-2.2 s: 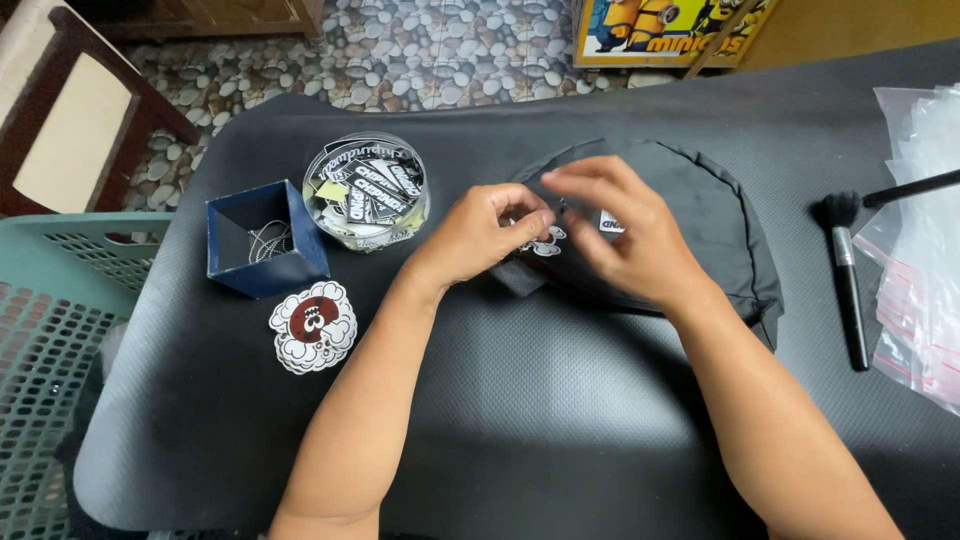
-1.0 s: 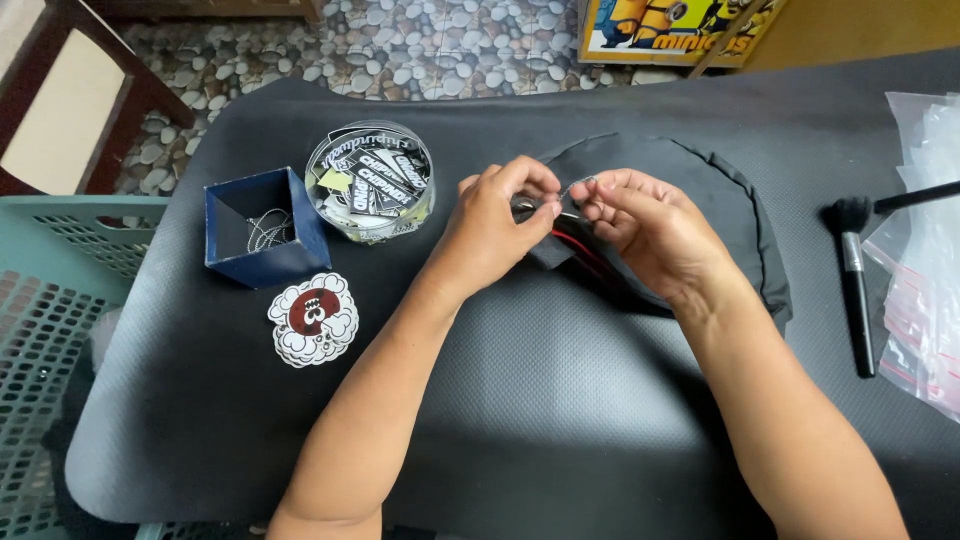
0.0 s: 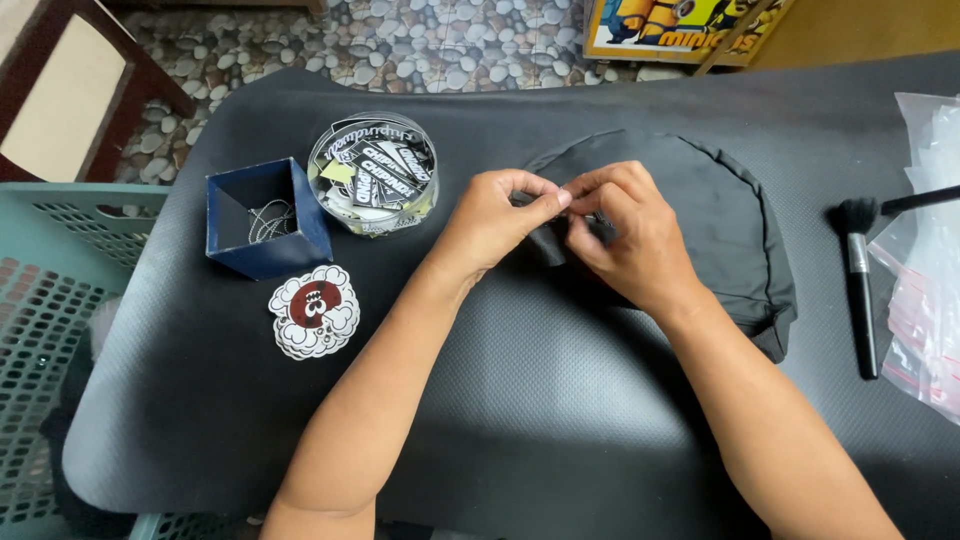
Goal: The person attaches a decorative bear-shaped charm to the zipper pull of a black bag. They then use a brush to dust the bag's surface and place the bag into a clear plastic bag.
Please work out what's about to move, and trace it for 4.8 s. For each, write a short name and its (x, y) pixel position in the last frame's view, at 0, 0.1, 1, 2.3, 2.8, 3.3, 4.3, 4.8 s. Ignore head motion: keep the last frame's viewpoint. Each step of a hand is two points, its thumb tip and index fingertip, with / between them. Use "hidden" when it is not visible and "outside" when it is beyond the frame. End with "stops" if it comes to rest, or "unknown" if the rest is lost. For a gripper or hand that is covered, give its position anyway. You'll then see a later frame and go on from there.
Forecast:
right hand: (574, 208)/(575, 212) (573, 207)/(574, 212) (568, 199)/(569, 195) (575, 194)/(574, 187) stops

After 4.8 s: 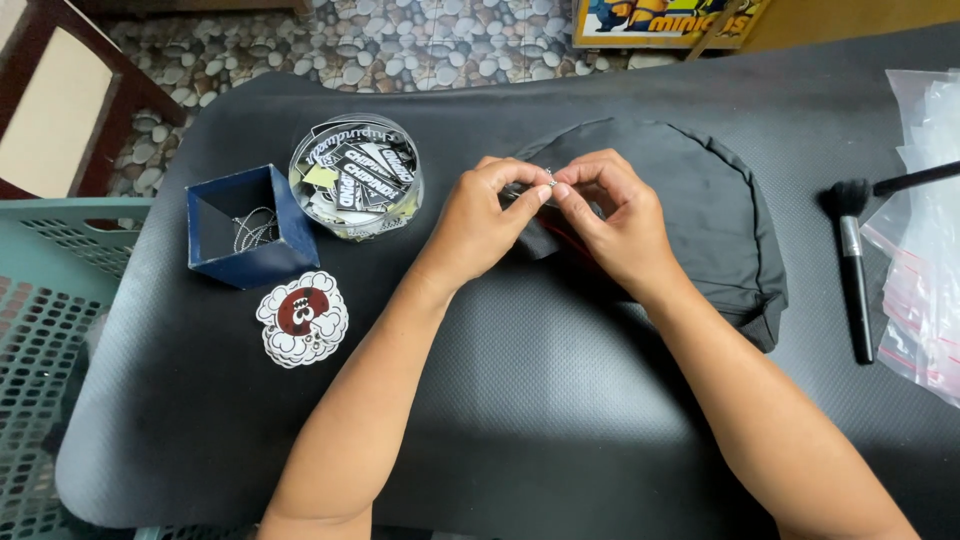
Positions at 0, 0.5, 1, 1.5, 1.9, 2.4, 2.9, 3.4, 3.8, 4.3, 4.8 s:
right hand: (558, 187)/(561, 180) (566, 184)/(567, 186) (570, 183)/(569, 184) (568, 180)/(570, 180) (566, 181)/(568, 180) (564, 181)/(571, 177) (568, 179)/(573, 179) (562, 185)/(565, 153) (554, 190)/(552, 176) (536, 204)/(539, 178) (576, 178)/(571, 160)

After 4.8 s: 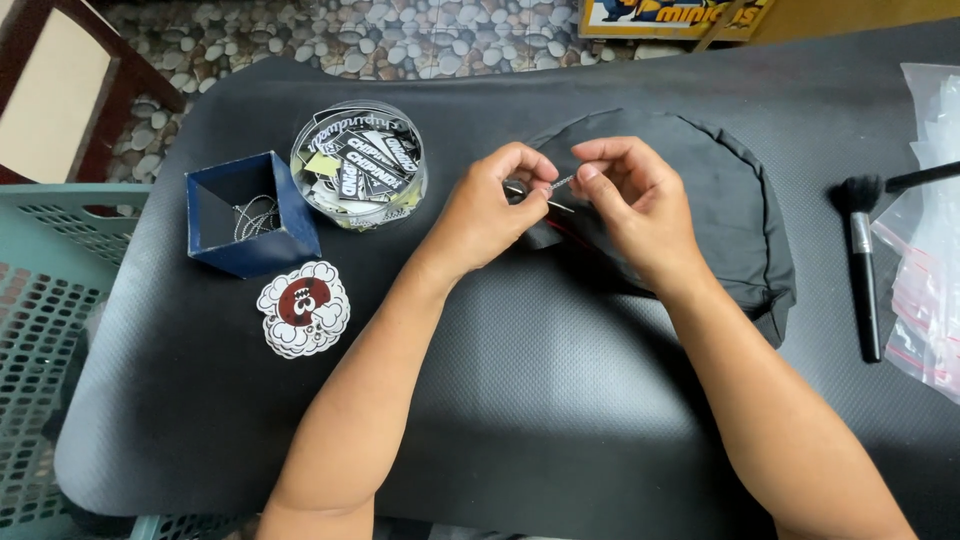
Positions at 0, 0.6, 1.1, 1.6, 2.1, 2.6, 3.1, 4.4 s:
left hand: (549, 195)/(553, 177) (561, 189)/(563, 182) (562, 187)/(561, 179) (561, 177)/(561, 171) (556, 170)/(555, 163) (562, 181)/(564, 169) (567, 189)/(571, 174) (546, 179)/(544, 171)
right hand: (583, 169)/(578, 150) (590, 163)/(589, 144) (577, 169)/(575, 165) (577, 163)/(577, 152) (591, 162)/(601, 138) (580, 163)/(592, 146) (569, 173)/(579, 157) (550, 196)/(547, 176)

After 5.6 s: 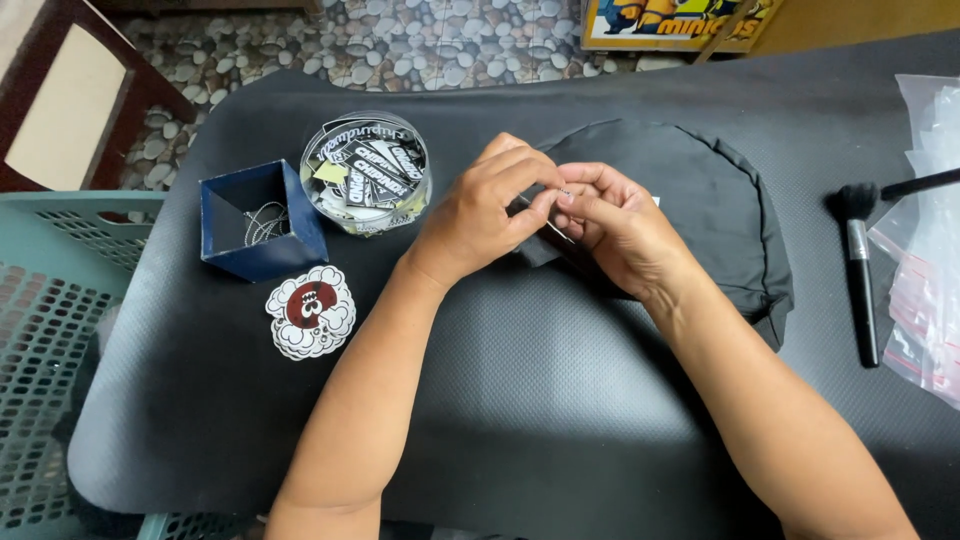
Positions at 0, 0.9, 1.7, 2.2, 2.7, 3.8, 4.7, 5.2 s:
bear-shaped charm with ball chain: (555, 228) (557, 227) (554, 221) (551, 220) (554, 217) (552, 233) (553, 230) (535, 230)
left hand: (558, 190)/(560, 194) (548, 188)/(549, 184) (550, 182)/(552, 182) (546, 187)/(548, 187) (547, 184)/(550, 180) (557, 211)/(564, 207) (557, 209)/(554, 202) (541, 199)/(542, 195)
right hand: (562, 196)/(562, 177) (569, 193)/(568, 182) (573, 184)/(575, 164) (577, 189)/(574, 169) (578, 184)/(583, 166) (548, 202)/(543, 173) (566, 193)/(565, 167) (547, 205)/(565, 163)

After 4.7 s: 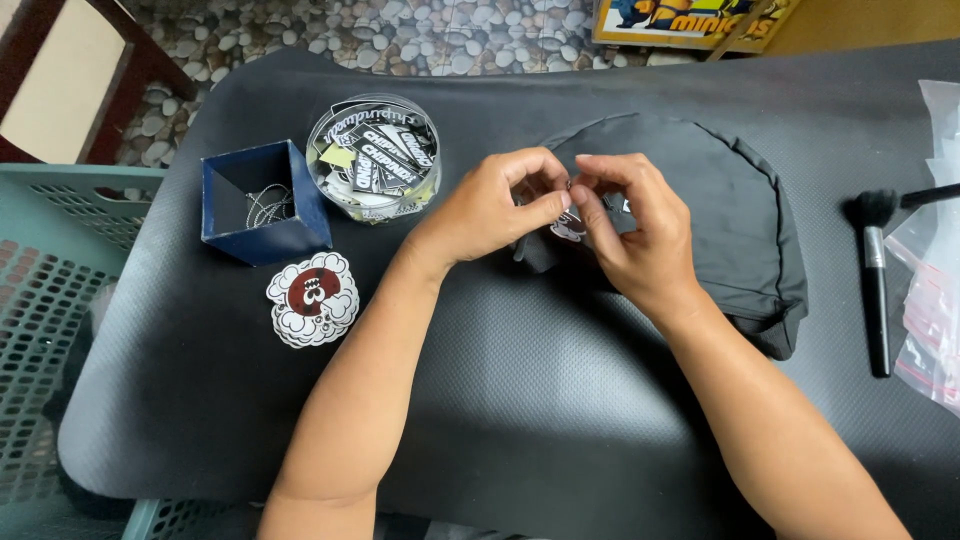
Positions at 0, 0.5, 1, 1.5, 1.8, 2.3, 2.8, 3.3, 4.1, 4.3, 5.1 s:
bear-shaped charm with ball chain: (567, 224) (547, 223) (545, 227) stops
left hand: (572, 202)/(568, 195) (555, 192)/(556, 187) (554, 198)/(556, 195) (561, 211)/(556, 204) (557, 201)/(556, 201) (553, 201)/(555, 200) (546, 193)/(551, 196) stops
right hand: (583, 185)/(583, 159) (561, 197)/(582, 154) (558, 199)/(570, 173) (558, 203)/(569, 178) (556, 197)/(570, 179) (557, 205)/(561, 188) (553, 204)/(559, 192) (554, 205)/(561, 188) stops

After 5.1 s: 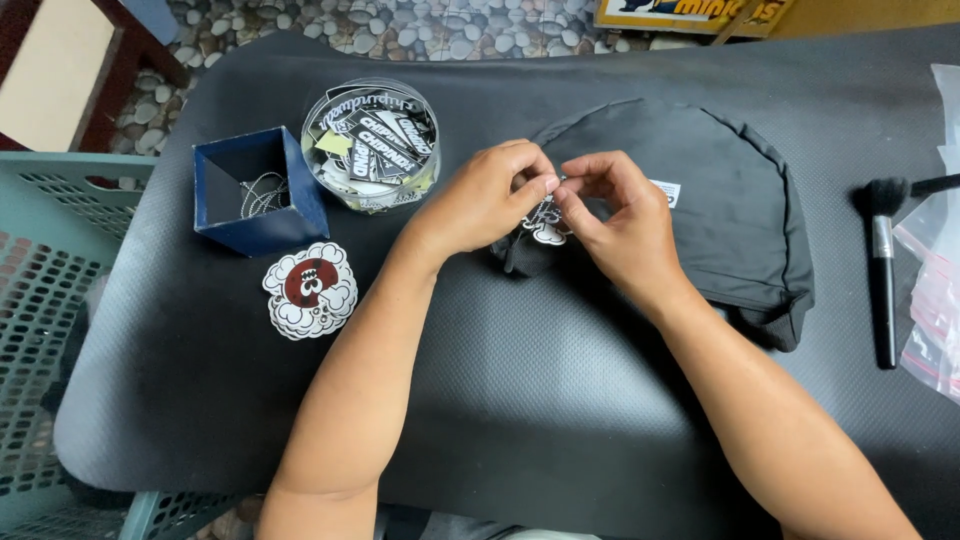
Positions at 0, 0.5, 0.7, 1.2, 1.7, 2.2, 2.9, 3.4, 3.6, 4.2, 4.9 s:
left hand: (549, 180)/(547, 186) (553, 184)/(554, 186) (549, 181)/(554, 186) (541, 177)/(548, 185) (547, 185)/(550, 192) (546, 188)/(548, 199) (540, 184)/(554, 182) (545, 198)/(554, 187) (550, 203)/(554, 191) (548, 187)/(550, 191) (550, 184)/(545, 187)
right hand: (555, 194)/(563, 170) (565, 191)/(569, 180) (566, 190)/(568, 184) (560, 191)/(558, 183) (555, 194)/(554, 187) (547, 200)/(552, 186) (557, 186)/(559, 178) (556, 197)/(559, 187) (557, 201)/(561, 190) (554, 193)/(562, 179) (560, 192)/(559, 180)

